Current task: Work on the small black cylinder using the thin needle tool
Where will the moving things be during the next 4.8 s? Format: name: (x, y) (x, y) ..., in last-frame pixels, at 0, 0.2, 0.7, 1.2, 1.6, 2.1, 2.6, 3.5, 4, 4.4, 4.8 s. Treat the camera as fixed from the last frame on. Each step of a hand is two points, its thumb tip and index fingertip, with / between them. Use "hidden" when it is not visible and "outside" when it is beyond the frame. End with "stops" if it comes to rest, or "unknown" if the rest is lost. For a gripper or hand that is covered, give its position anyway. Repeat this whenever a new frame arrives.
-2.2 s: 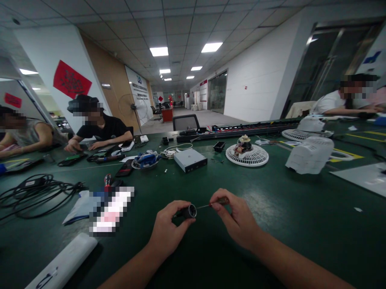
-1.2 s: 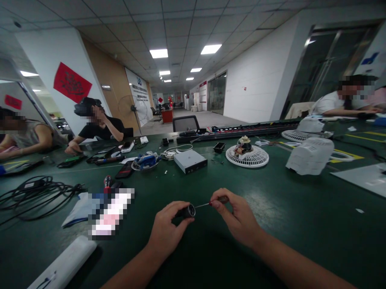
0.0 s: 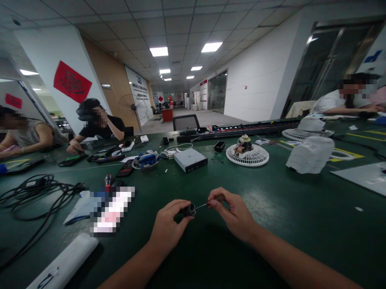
small black cylinder: (187, 210) (187, 212) (185, 212) (184, 213) (186, 216) (192, 220) (195, 230) (185, 210) (187, 208) stops
thin needle tool with red-collared handle: (210, 202) (210, 204) (212, 201) (222, 209) (222, 205) (217, 212) (215, 215) (224, 193) (213, 200) stops
small round metal end cap: (193, 209) (193, 210) (202, 223) (200, 225) (196, 214) (199, 220) (201, 230) (190, 207) stops
left hand: (189, 216)/(193, 205) (189, 218)/(193, 207) (187, 216)/(192, 205) (185, 217)/(191, 207) (190, 222)/(193, 204) (198, 226)/(198, 214) (200, 232)/(204, 224) (188, 216)/(187, 196) (188, 215)/(190, 198) stops
right hand: (209, 199)/(208, 203) (209, 202)/(208, 205) (215, 197)/(213, 202) (203, 236)/(198, 229) (204, 214)/(195, 213) (201, 218)/(201, 217) (204, 224)/(201, 221) (227, 188)/(219, 186) (216, 194)/(211, 197) stops

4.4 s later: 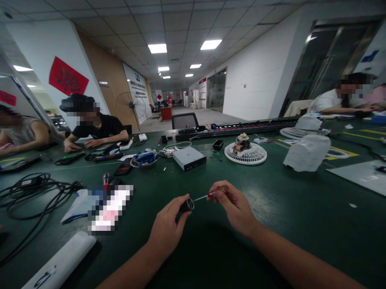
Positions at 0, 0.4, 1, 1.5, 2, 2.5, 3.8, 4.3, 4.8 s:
small black cylinder: (185, 206) (184, 204) (184, 203) (185, 205) (185, 208) (186, 210) (185, 211) (190, 218) (194, 226)
thin needle tool with red-collared handle: (210, 195) (210, 196) (208, 200) (207, 199) (207, 200) (207, 202) (219, 205) (219, 204) (212, 211)
small round metal end cap: (190, 204) (190, 203) (188, 202) (189, 203) (190, 207) (192, 208) hidden (197, 216) (198, 226)
left hand: (186, 211)/(190, 196) (186, 210)/(190, 195) (185, 208)/(190, 195) (185, 208)/(190, 196) (185, 211)/(192, 199) (186, 213)/(192, 200) (185, 216)/(191, 198) (194, 223)/(198, 206) (195, 226)/(204, 217)
right hand: (215, 191)/(210, 192) (212, 192)/(208, 194) (211, 196)/(207, 198) (210, 196)/(206, 198) (209, 200)/(205, 201) (209, 200)/(205, 202) (200, 222)/(196, 220) (199, 215)/(197, 216) (201, 220)/(201, 218)

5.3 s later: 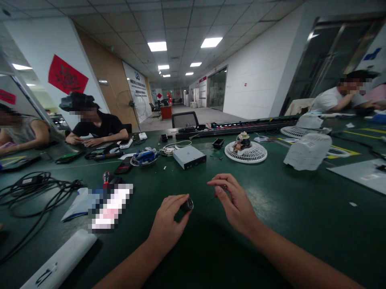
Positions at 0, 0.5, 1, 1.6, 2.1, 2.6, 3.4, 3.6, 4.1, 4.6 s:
small black cylinder: (185, 207) (185, 204) (184, 204) (184, 205) (185, 208) (184, 209) (184, 210) (184, 210) (191, 217) (193, 223)
thin needle tool with red-collared handle: (222, 189) (209, 194) (209, 193) (207, 197) (208, 196) (206, 201) (227, 202) (224, 203) (218, 205) (211, 208)
small round metal end cap: (191, 204) (189, 203) (189, 203) (189, 204) (190, 205) (190, 207) (214, 220) (209, 219) (198, 216) (199, 221)
left hand: (186, 210)/(190, 196) (186, 211)/(189, 197) (186, 210)/(189, 197) (186, 210)/(190, 198) (187, 212)/(192, 201) (187, 211)/(192, 201) (185, 214)/(191, 201) (185, 214)/(192, 202) (195, 223)/(199, 206) (198, 224)/(204, 213)
right hand: (217, 187)/(209, 186) (213, 190)/(207, 194) (212, 192)/(207, 195) (210, 192)/(205, 195) (211, 192)/(206, 195) (207, 198)/(203, 202) (211, 212)/(213, 210) (214, 223)/(214, 223) (200, 218)/(197, 218) (204, 218)/(201, 214)

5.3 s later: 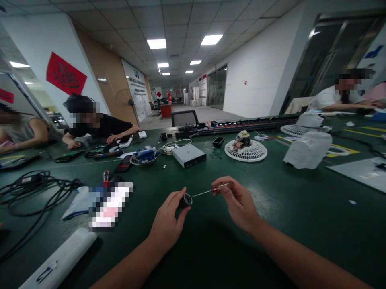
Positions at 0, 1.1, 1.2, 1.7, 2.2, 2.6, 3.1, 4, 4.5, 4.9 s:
small black cylinder: (184, 201) (184, 204) (185, 204) (185, 205) (183, 207) (185, 208) (190, 215) (190, 209) (183, 205) (184, 205)
thin needle tool with red-collared handle: (215, 189) (210, 192) (210, 194) (208, 196) (219, 204) (225, 201) (214, 211) (219, 190) (216, 188) (210, 194)
small round metal end cap: (188, 199) (190, 201) (190, 202) (196, 210) (200, 210) (203, 210) (198, 213) (196, 209) (189, 202) (190, 202)
left hand: (185, 206)/(187, 188) (187, 209)/(189, 192) (187, 209)/(189, 193) (187, 210)/(190, 197) (184, 210)/(189, 197) (187, 213)/(192, 200) (196, 221)/(198, 204) (191, 215)/(193, 198) (187, 210)/(185, 190) (187, 211)/(186, 191)
right hand: (219, 185)/(212, 186) (211, 187)/(207, 192) (211, 188)/(207, 193) (209, 190)/(205, 195) (210, 209)/(211, 209) (209, 214)/(202, 211) (202, 213)/(198, 214) (212, 191)/(205, 188) (215, 186)/(215, 184) (213, 193)/(209, 193)

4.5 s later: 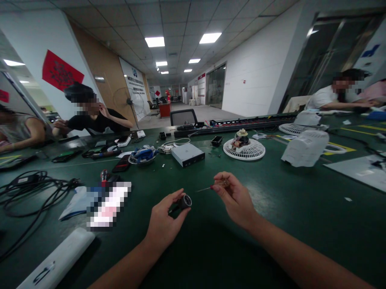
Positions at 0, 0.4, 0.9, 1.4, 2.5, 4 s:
small black cylinder: (182, 204) (182, 204) (182, 203) (184, 205) (182, 205) (192, 217)
thin needle tool with red-collared handle: (215, 186) (209, 193) (208, 191) (208, 193) hidden (212, 206)
small round metal end cap: (188, 201) (188, 201) (187, 201) (190, 203) hidden (198, 216)
left hand: (186, 209)/(183, 189) (186, 209)/(184, 190) (185, 208)/(184, 190) (186, 210)/(186, 191) (185, 211)/(186, 191) (196, 224)/(199, 206)
right hand: (213, 185)/(214, 182) (211, 192)/(207, 192) (209, 188)/(206, 191) (209, 190)/(206, 193) (219, 207)/(224, 205) (198, 213)/(199, 210)

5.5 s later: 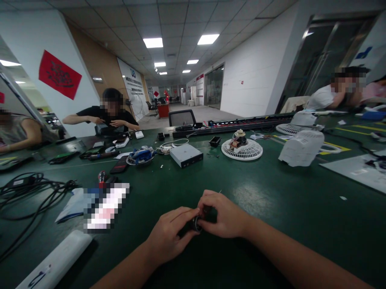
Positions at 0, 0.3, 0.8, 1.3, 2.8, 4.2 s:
small black cylinder: (191, 224) (191, 224) (184, 208) stops
thin needle tool with red-collared handle: (212, 208) (212, 208) (219, 188) (205, 194) (205, 194) (223, 198)
small round metal end cap: (197, 223) (197, 223) (190, 206) (188, 204) (190, 207) hidden
left hand: (196, 230)/(202, 211) (195, 230)/(202, 213) (187, 213)/(188, 195) (185, 213)/(185, 192) (186, 214)/(188, 194) (184, 211)/(188, 194)
right hand: (200, 223)/(202, 219) (200, 223)/(200, 218) (210, 186)/(202, 181) (205, 192)/(203, 195) (205, 190)/(203, 193) (200, 212)/(199, 211)

